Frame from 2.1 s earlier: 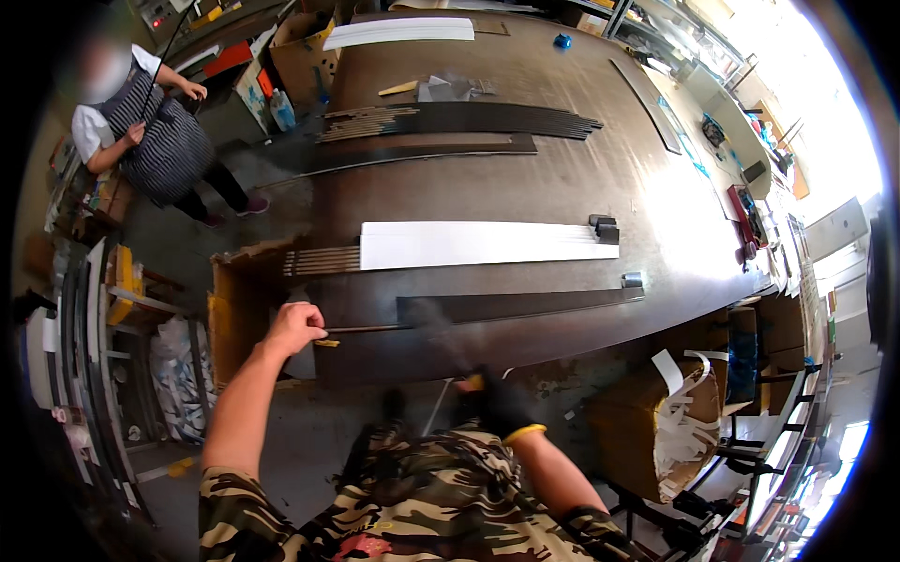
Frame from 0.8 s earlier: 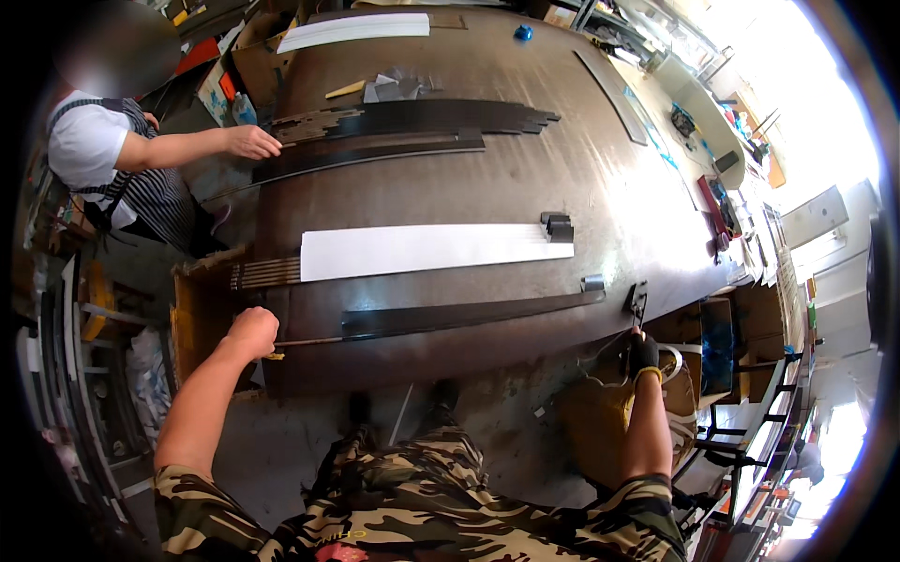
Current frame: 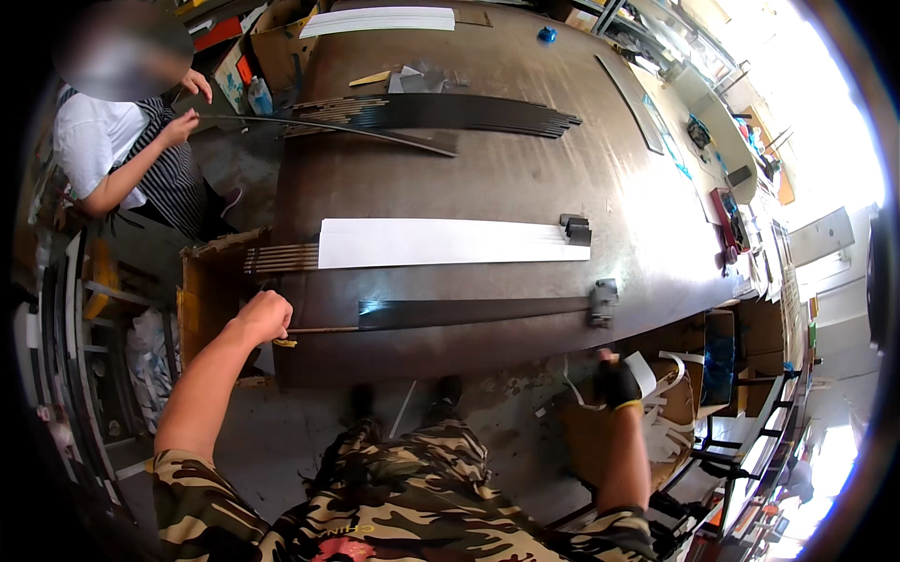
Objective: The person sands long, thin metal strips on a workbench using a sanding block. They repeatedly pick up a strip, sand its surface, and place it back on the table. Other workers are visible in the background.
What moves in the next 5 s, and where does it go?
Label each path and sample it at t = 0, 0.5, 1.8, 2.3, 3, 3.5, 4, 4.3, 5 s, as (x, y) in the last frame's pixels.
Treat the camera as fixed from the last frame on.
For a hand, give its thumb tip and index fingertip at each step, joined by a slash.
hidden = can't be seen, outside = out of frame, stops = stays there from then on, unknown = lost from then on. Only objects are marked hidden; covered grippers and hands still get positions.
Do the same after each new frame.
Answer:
yellow-handled sealing iron: (603, 315) (429, 350) (664, 298) stops
long black strip on a thin rod: (464, 313) (475, 305) (469, 304) (472, 307) (429, 175) (393, 162) stops
long black strip on a thin rod: hidden hidden hidden hidden hidden hidden hidden (431, 256) (454, 315)
white backing paper strip: hidden hidden hidden hidden hidden hidden hidden (452, 253) (473, 313)
left hand: (280, 337)/(280, 329) (283, 326)/(284, 325) (301, 334)/(296, 335) (346, 328)/(343, 329) (280, 191)/(283, 182) (251, 225)/(240, 206) (261, 278)/(264, 288) (255, 276)/(257, 287) (276, 330)/(277, 340)
right hand: (599, 354)/(605, 362) (422, 389)/(428, 378) (345, 383)/(331, 349) (527, 316)/(525, 318) (454, 165)/(441, 165) (486, 255)/(523, 231) (289, 330)/(287, 283) (424, 263)/(408, 280) (474, 327)/(477, 343)

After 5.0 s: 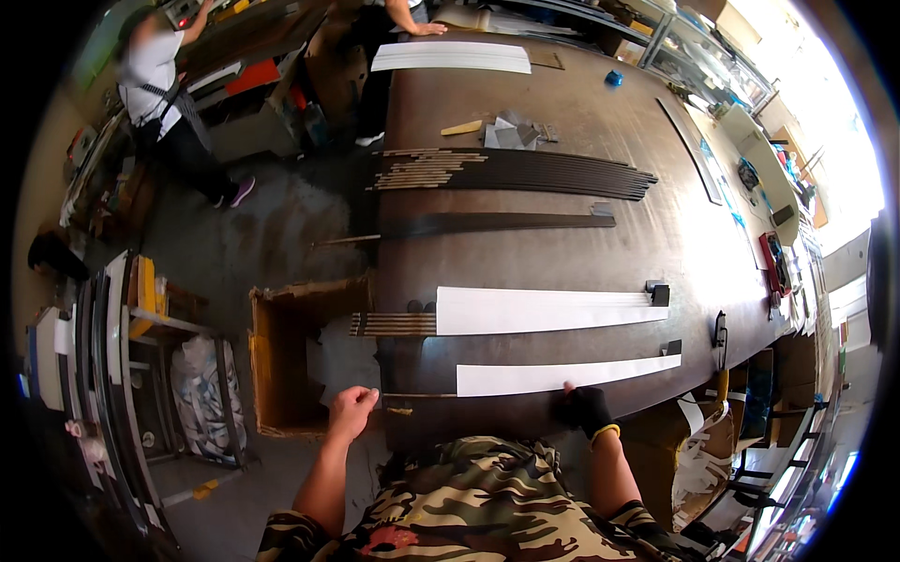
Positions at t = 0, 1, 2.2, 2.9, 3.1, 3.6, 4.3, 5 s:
yellow-handled sealing iron: (721, 351) (721, 351) (721, 351) (721, 351) (721, 351) (720, 346) (652, 397) (584, 398)
long black strip on a thin rod: (551, 377) (556, 376) (554, 375) (528, 364) (519, 356) (537, 359) (546, 374) (549, 372)
white backing paper strip: (570, 375) (571, 375) (578, 373) (820, 476) hidden hidden hidden hidden
left hand: (375, 390)/(373, 398) (424, 396)/(418, 392) (418, 393)/(412, 389) (374, 390)/(372, 387) (368, 378)/(366, 374) (408, 426)/(397, 413) (389, 388)/(391, 384) (377, 396)/(386, 390)
right hand: (564, 385)/(564, 398) (467, 386)/(468, 378) (464, 380)/(464, 375) (747, 479)/(749, 482) (731, 491)/(733, 494) (710, 368)/(725, 365) (625, 418)/(628, 421) (579, 429)/(592, 424)

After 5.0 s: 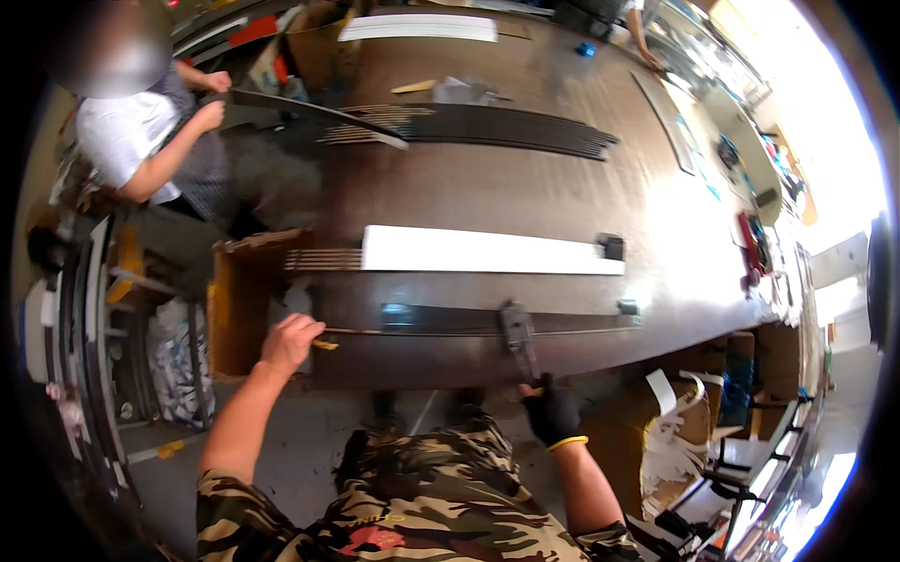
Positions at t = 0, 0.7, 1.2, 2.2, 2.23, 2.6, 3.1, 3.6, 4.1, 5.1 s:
yellow-handled sealing iron: (522, 346) (405, 354) (650, 339) (667, 340) (657, 334) (378, 339) (651, 326) (683, 302) stops
long black strip on a thin rod: (489, 320) (494, 319) (503, 324) (502, 325) (498, 324) (497, 322) (506, 327) (503, 326) (503, 324) (484, 181)
left hand: (311, 333)/(320, 328) (318, 330)/(327, 323) (316, 330)/(317, 327) (313, 335)/(310, 326) (313, 336)/(309, 327) (322, 332)/(318, 319) (311, 337)/(307, 324) (309, 332)/(306, 330) (321, 328)/(321, 327) (344, 195)/(341, 189)
right hand: (523, 387)/(540, 384) (427, 389)/(443, 378) (639, 370)/(642, 381) (647, 355)/(647, 367) (645, 354)/(644, 367) (407, 379)/(423, 364) (642, 355)/(648, 362) (601, 331)/(634, 309) (328, 369)/(334, 326) (555, 185)/(533, 185)

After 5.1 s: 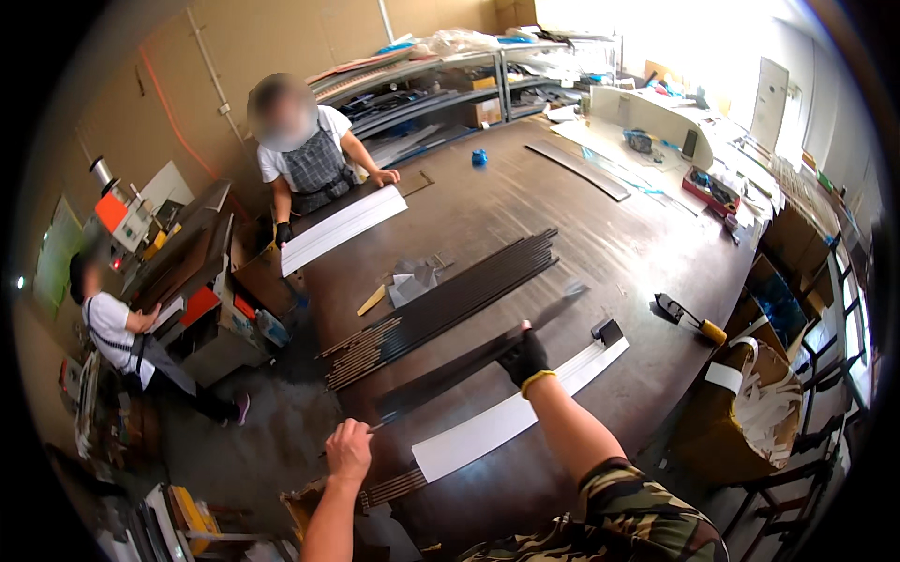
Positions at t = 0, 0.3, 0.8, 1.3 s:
long black strip on a thin rod: (471, 361) (456, 371) (439, 380) (439, 380)
left hand: (372, 439)/(367, 436) (351, 445)/(347, 441) (347, 505)/(342, 505) (371, 499)/(379, 507)
right hand: (526, 323)/(509, 332) (515, 378)/(532, 354) (454, 510)/(451, 469) (496, 445)/(498, 459)

